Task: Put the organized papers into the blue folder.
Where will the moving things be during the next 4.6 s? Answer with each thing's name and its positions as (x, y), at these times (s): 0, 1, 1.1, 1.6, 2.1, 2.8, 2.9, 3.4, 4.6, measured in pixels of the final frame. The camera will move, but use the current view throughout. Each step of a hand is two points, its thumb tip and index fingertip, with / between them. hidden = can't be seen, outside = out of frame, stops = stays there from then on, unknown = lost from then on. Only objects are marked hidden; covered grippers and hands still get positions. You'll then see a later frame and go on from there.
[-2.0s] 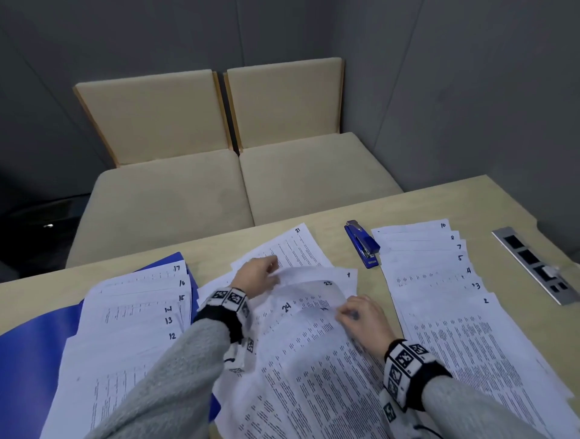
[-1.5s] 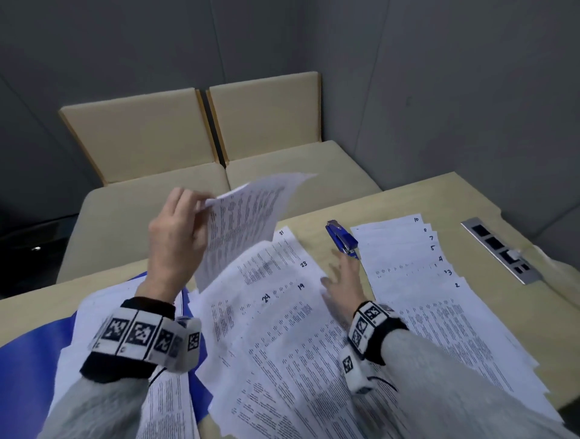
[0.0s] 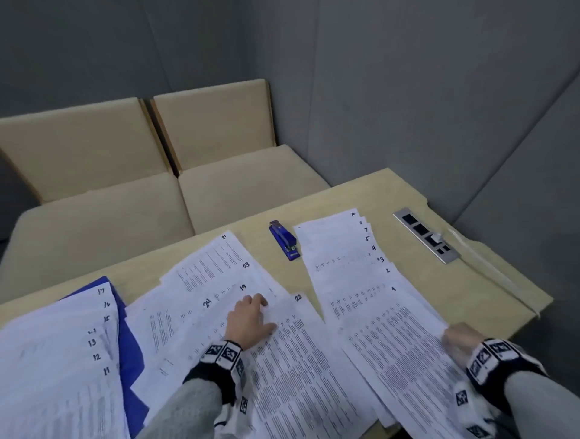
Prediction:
printed sheet numbered 1: (408, 367) (399, 336) stops
printed sheet numbered 20: hidden hidden hidden hidden hidden (201, 320) (200, 320) (187, 325) (165, 376)
printed sheet numbered 22: (304, 371) (260, 373) (257, 370) (253, 379) (262, 370) (261, 384) (261, 383) (268, 379) (277, 359)
printed sheet numbered 24: (177, 324) (177, 324) (177, 324) (172, 319) (172, 308) (159, 313) stops
printed sheet numbered 19: (204, 330) (204, 330) (202, 322) (203, 328) (212, 327) (212, 335) (212, 334) (222, 327) (248, 302)
left hand: (276, 323)/(265, 305) (203, 331)/(198, 315) (197, 334)/(200, 322) (187, 325)/(179, 313) (188, 304)/(182, 292) (191, 326)/(187, 328) (186, 323)/(186, 322) (173, 326)/(177, 327) (136, 285)/(137, 293)
right hand: (447, 340)/(448, 343) (282, 314)/(280, 315) (280, 312)/(276, 309) (263, 323)/(270, 317) (275, 315)/(280, 308) (273, 328)/(278, 320) (273, 327)/(280, 319) (277, 321)/(283, 318) (258, 295)/(267, 287)

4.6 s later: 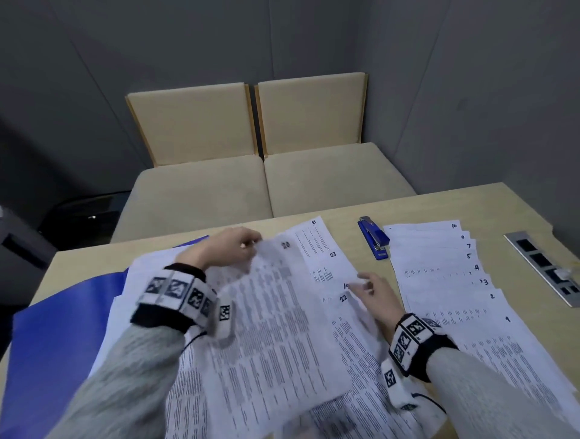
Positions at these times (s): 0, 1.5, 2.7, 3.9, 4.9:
printed sheet numbered 20: (267, 335) (321, 343) (339, 353) (358, 382) (350, 386)
printed sheet numbered 21: (308, 240) (283, 170) (311, 281) (335, 315) (331, 308)
printed sheet numbered 22: (358, 353) (358, 353) (358, 353) (358, 353) (319, 302)
left hand: (251, 248)/(255, 255) (215, 156)/(221, 156) (286, 309)/(285, 311) (288, 303)/(287, 288) (315, 331)/(314, 324)
right hand: (348, 286)/(355, 280) (352, 305)/(344, 297) (353, 300)/(368, 296) (389, 352)/(380, 342) (365, 342)/(365, 325)

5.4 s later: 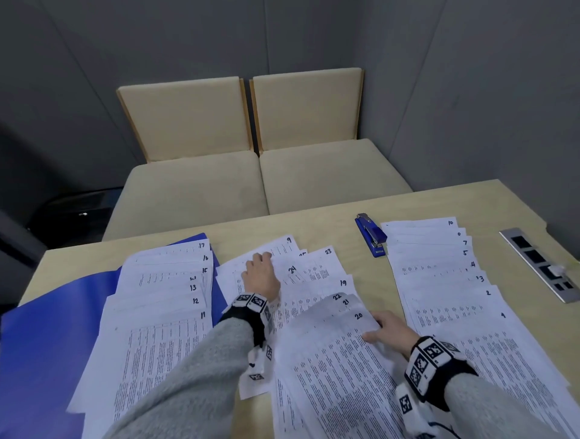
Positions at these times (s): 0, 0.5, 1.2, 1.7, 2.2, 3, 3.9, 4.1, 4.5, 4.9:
printed sheet numbered 20: (344, 380) (343, 377) (345, 378) (348, 364) (344, 364) (343, 373) (347, 357) (335, 355) (334, 355) (344, 361)
printed sheet numbered 21: (328, 314) (327, 311) (332, 302) (324, 287) (316, 293) (319, 300) (325, 271) (312, 270) (312, 282) (326, 294)
printed sheet numbered 22: (322, 306) (321, 301) (322, 293) (312, 280) (306, 286) (309, 292) (316, 263) (303, 263) (303, 274) (317, 283)
printed sheet numbered 23: (315, 267) (311, 259) (259, 190) (293, 270) (295, 278) (304, 281) (306, 251) (294, 256) (298, 264) (307, 274)
printed sheet numbered 24: (285, 279) (285, 279) (285, 279) (285, 279) (285, 279) (270, 270) (270, 232) (279, 248) (289, 253) (303, 259)
printed sheet numbered 25: hidden hidden (258, 363) (258, 363) (258, 363) (258, 363) (258, 363) (258, 363) (258, 363) (275, 264)
left hand: (269, 273)/(270, 255) (273, 261)/(267, 267) (187, 162)/(192, 164) (257, 278)/(257, 284) (263, 289)/(261, 298) (263, 254)/(265, 257) (246, 203)/(248, 207) (266, 233)/(268, 238) (285, 253)/(286, 257) (255, 275)/(258, 256)
right hand: (361, 338)/(356, 325) (362, 331)/(354, 319) (363, 322)/(357, 309) (356, 311)/(356, 295) (353, 311)/(356, 304) (355, 314)/(353, 298) (363, 293)/(354, 273) (349, 294)/(349, 266) (350, 307)/(341, 298) (363, 310)/(361, 301)

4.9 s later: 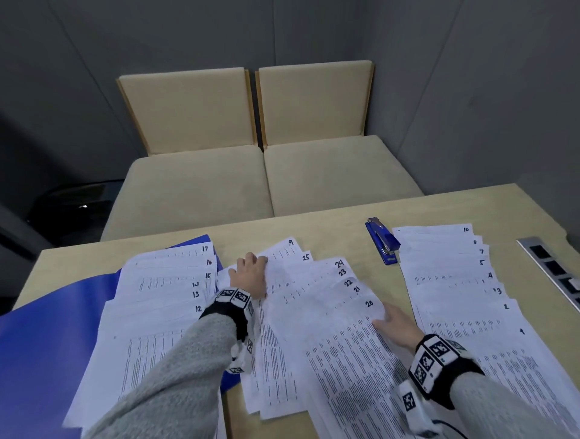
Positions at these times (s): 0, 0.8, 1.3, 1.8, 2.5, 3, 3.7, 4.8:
printed sheet numbered 20: (353, 376) (358, 380) (359, 388) (357, 371) (352, 376) (370, 383) (368, 375) (341, 372)
printed sheet numbered 21: (335, 303) (341, 300) (340, 300) (335, 269) (332, 304) (356, 314) (353, 303) hidden
printed sheet numbered 22: (326, 293) (332, 290) (331, 291) (328, 258) (323, 296) (347, 306) (344, 296) hidden
printed sheet numbered 23: (317, 285) (323, 281) (321, 280) (318, 246) (316, 287) (337, 298) (337, 286) hidden
printed sheet numbered 24: (315, 273) (324, 271) (323, 274) (314, 247) (312, 284) (333, 291) (331, 279) hidden
printed sheet numbered 25: (283, 272) (274, 297) (265, 256) (287, 204) (301, 274) (328, 282) (327, 270) (331, 252)
printed sheet numbered 19: (276, 367) (276, 367) (276, 367) (276, 367) (276, 367) (276, 367) (274, 338) (237, 251)
printed sheet numbered 9: (276, 252) (276, 252) (276, 252) (276, 252) (276, 252) (276, 252) (264, 261) (185, 168)
left hand: (261, 281)/(264, 261) (260, 278)/(256, 282) (240, 230)/(244, 225) (247, 179)/(252, 188) (279, 268)/(279, 281) (279, 300)/(268, 274) (251, 286)/(245, 282) (189, 198)/(181, 204)
right hand: (374, 322)/(372, 312) (376, 324)/(372, 308) (380, 325)/(376, 307) (379, 291)/(372, 273) (378, 327)/(371, 320) (398, 339)/(402, 322) (391, 332)/(395, 323) (343, 239)/(348, 226)

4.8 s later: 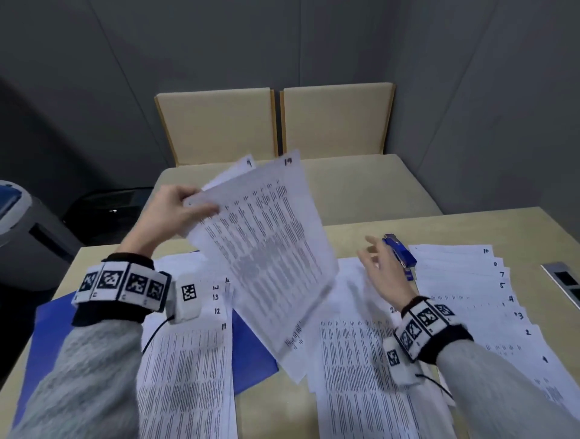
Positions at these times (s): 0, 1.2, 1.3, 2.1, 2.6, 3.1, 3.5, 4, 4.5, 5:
printed sheet numbered 19: (267, 249) (333, 337) (336, 336) (335, 281) (302, 201) (335, 187) (315, 187) (314, 167) (300, 161) (332, 141)
printed sheet numbered 18: hidden (260, 264) (260, 264) (260, 264) (260, 264) (271, 254) (284, 239) (298, 216) (289, 200) (314, 210)
printed sheet numbered 9: (231, 177) (304, 324) stops
fanned stack of sheets numbered 11–17: (186, 353) (186, 353) (186, 353) (170, 285) (153, 257) stops
left hand: (219, 205)/(211, 210) (221, 270)/(225, 255) (221, 267)/(223, 257) (199, 266)/(204, 264) (216, 256)/(215, 263) (256, 262)/(252, 259) (277, 225)/(273, 222) (300, 183)/(294, 181) (290, 161)/(283, 165) (226, 206)/(234, 188)
right hand: (359, 252)/(364, 240) (384, 331)/(373, 325) (386, 329)/(376, 325) (379, 289)/(374, 278) (336, 230)/(335, 224) (361, 226)/(362, 213) (354, 212)/(352, 206) (339, 208)/(339, 207) (312, 222)/(325, 203) (353, 198)/(353, 197)

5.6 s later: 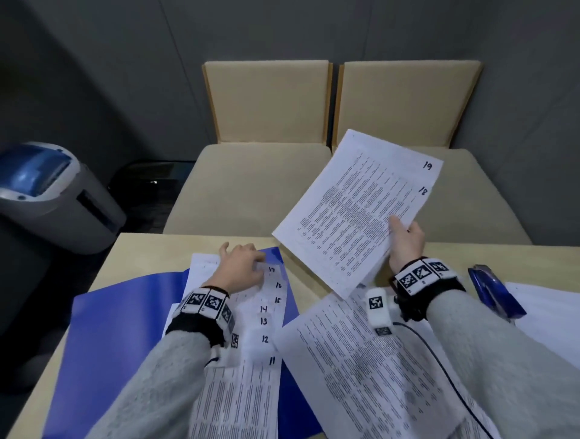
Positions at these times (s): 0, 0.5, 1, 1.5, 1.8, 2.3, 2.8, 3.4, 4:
printed sheet numbered 19: (385, 158) (238, 222) (231, 233) stops
printed sheet numbered 18: (353, 222) (244, 241) (234, 248) (224, 248) stops
printed sheet numbered 9: (362, 371) (362, 371) (362, 371) (366, 413) (390, 431) (406, 436) (384, 419) outside outside
fanned stack of sheets numbered 11–17: (243, 353) (243, 349) (241, 352) (204, 397) stops
left hand: (257, 268)/(261, 266) (252, 267)/(254, 269) (241, 273)/(243, 270) (322, 330)/(303, 317) (356, 334)/(347, 338) (355, 335)/(338, 313) (306, 322)/(309, 326) (361, 309)/(360, 315) (530, 361)/(514, 334)
right hand: (392, 217)/(391, 218) (264, 265)/(265, 261) (266, 276)/(265, 281) (404, 379)/(409, 360) (409, 365)/(421, 339) (425, 370)/(422, 365) (465, 426)/(467, 400) (502, 362)/(473, 351) outside

